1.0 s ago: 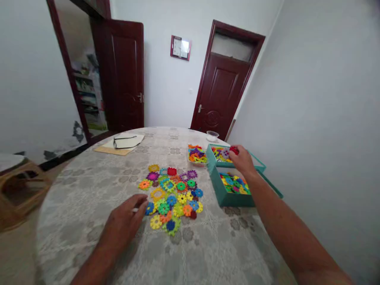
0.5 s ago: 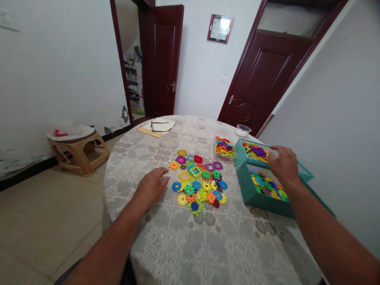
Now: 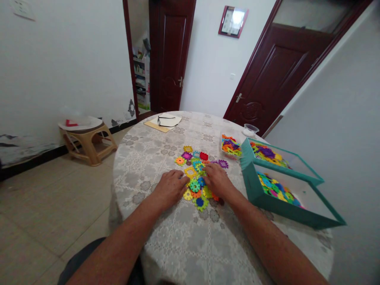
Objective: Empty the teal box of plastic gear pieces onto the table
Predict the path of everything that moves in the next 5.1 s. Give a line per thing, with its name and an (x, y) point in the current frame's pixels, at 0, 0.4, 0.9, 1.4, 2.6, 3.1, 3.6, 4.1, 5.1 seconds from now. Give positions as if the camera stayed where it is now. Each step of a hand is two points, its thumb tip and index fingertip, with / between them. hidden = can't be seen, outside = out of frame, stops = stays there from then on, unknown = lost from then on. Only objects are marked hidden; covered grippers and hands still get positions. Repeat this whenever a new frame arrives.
bunch of lime green gears: hidden hidden hidden (193, 176) (171, 164) (175, 171) (182, 174) (183, 175) (196, 190)
small dark blue gear: (199, 202) (199, 202) (199, 202) (199, 202) (199, 202) (199, 202) (199, 202) (199, 202) (203, 191)
left hand: (187, 187)/(189, 184) (177, 188)/(181, 184) (176, 184)/(185, 167) (191, 182)/(192, 174) (173, 166)/(172, 168) (178, 171)/(179, 171) (185, 174)/(185, 165) (187, 174)/(185, 166) (198, 191)/(201, 182)
right hand: (205, 176)/(202, 172) (209, 176)/(206, 174) (208, 182)/(205, 175) (200, 188)/(197, 176) (199, 178)/(194, 178) (196, 177)/(194, 175) (205, 187)/(202, 183) (206, 206)/(203, 191) (214, 187)/(211, 184)

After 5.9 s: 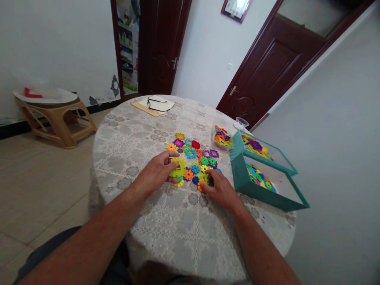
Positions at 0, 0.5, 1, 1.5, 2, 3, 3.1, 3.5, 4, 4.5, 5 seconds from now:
bunch of lime green gears: (178, 167) (181, 166) (183, 171) (180, 168) (176, 164) (177, 168) (177, 168) (187, 171) (215, 172) (282, 147) (268, 153)
left hand: (182, 163)/(181, 156) (185, 166)/(184, 159) (193, 173)/(189, 167) (183, 172)/(185, 161) (178, 167)/(180, 155) (179, 159)/(182, 159) (180, 160)/(182, 160) (191, 175)/(191, 161) (214, 179)/(216, 158) (180, 160)/(175, 150) (148, 177)/(150, 161)
right hand: (203, 184)/(204, 174) (220, 170)/(223, 169) (199, 183)/(193, 185) (205, 173)/(199, 167) (199, 177)/(196, 173) unknown

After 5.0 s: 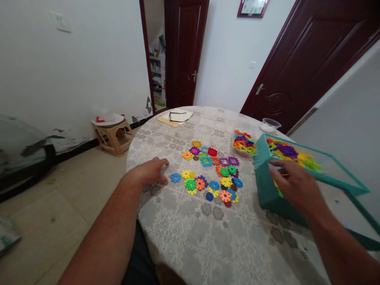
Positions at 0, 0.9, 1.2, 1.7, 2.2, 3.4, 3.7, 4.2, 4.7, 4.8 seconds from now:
green round gear: (191, 184) (191, 184) (191, 184) (193, 184) (210, 174) hidden hidden hidden hidden hidden
orange round gear: (200, 184) (200, 184) (200, 184) (200, 184) (200, 184) (201, 186) (201, 184) (226, 178) hidden hidden
blue round gear: (175, 178) (188, 182) (188, 184) (188, 186) (191, 186) (192, 183) (195, 179) hidden hidden hidden
left hand: (166, 182)/(169, 167) (186, 186)/(191, 178) (187, 189)/(193, 179) (187, 190)/(195, 183) (189, 190)/(193, 181) (193, 188)/(191, 188) (194, 183)/(195, 184) (199, 178)/(201, 171) (194, 179)/(196, 179) (195, 179)/(196, 179)
right hand: (273, 170)/(271, 165) (200, 192)/(199, 179) (199, 196)/(195, 179) (196, 188)/(194, 184) (210, 175)/(212, 180) (203, 189)/(199, 189) (201, 184)/(200, 181) (221, 175)/(223, 177) (275, 169)/(276, 162) (242, 174)/(240, 166)

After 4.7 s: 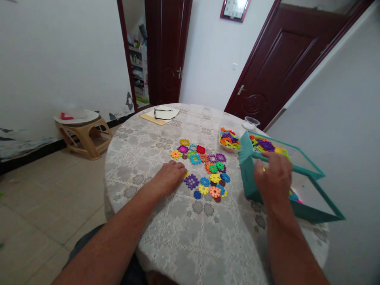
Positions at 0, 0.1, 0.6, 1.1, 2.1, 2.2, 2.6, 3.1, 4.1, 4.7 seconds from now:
large purple gear: (192, 181) (192, 181) (193, 182) (256, 148) hidden hidden hidden hidden hidden hidden
bunch of orange, blue and yellow gears: (214, 187) (214, 187) (214, 187) (214, 187) (210, 188) (208, 190) (206, 194) (206, 191) (211, 181) (276, 169)
left hand: (183, 178)/(185, 178) (184, 179)/(185, 179) (183, 180)/(184, 180) (186, 180)/(186, 182) (196, 203)/(202, 195) (197, 203)/(202, 194) (195, 195)/(199, 183) (198, 196)/(202, 188) (197, 194)/(205, 178) (197, 193)/(201, 189)
right hand: (258, 163)/(258, 156) (230, 169)/(228, 162) (193, 188)/(189, 176) (260, 144)/(257, 140) (220, 184)/(213, 175) (215, 186)/(208, 178) (214, 203)/(209, 182) (208, 197)/(203, 179) (213, 186)/(208, 180) (271, 171)/(270, 166)

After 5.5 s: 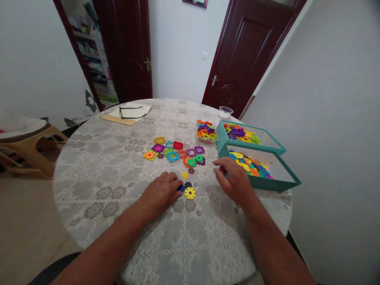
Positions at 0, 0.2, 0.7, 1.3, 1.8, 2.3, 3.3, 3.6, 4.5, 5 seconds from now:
yellow round gear: (190, 192) (189, 193) (192, 191) (199, 190) (199, 188) (194, 187) (207, 178) (237, 156) hidden hidden
small dark blue gear: (181, 188) (179, 189) (174, 193) (159, 186) (160, 201) (157, 198) (155, 200) (149, 200) (189, 182) hidden
small black gear: (188, 184) (188, 184) (188, 184) (188, 184) (188, 184) (187, 183) (201, 174) hidden hidden hidden
left hand: (180, 192)/(183, 189) (180, 193)/(181, 189) (177, 193)/(179, 190) (169, 182)/(171, 181) (167, 200)/(172, 193) (168, 196)/(170, 194) (167, 195)/(170, 195) (169, 191)/(172, 190) (177, 190)/(175, 190) (172, 180)/(171, 180)
right hand: (218, 171)/(214, 166) (194, 195)/(193, 185) (193, 195)/(190, 194) (196, 191)/(194, 191) (195, 192)/(194, 190) (190, 189)/(183, 187) (203, 180)/(200, 180) (239, 155)/(237, 155) (205, 179)/(199, 176) (203, 170)/(200, 166)

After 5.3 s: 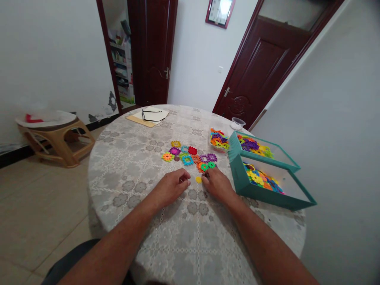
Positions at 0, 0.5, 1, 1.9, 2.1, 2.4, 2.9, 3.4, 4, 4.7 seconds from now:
green round gear: (205, 167) (205, 167) (204, 166) (204, 165) (204, 164) (204, 164) (205, 163) (244, 157) hidden hidden
green round gear: (211, 165) (211, 165) (211, 165) (211, 165) (211, 165) (211, 165) (211, 165) (211, 165) (211, 165) (195, 183)
right hand: (204, 177)/(204, 176) (201, 182)/(198, 177) (206, 172)/(204, 164) (205, 167)/(204, 159) (204, 168)/(203, 162) (204, 168)/(204, 164) (204, 169)/(204, 166) (239, 160)/(240, 160) (223, 165)/(219, 160) (194, 188)/(192, 183)

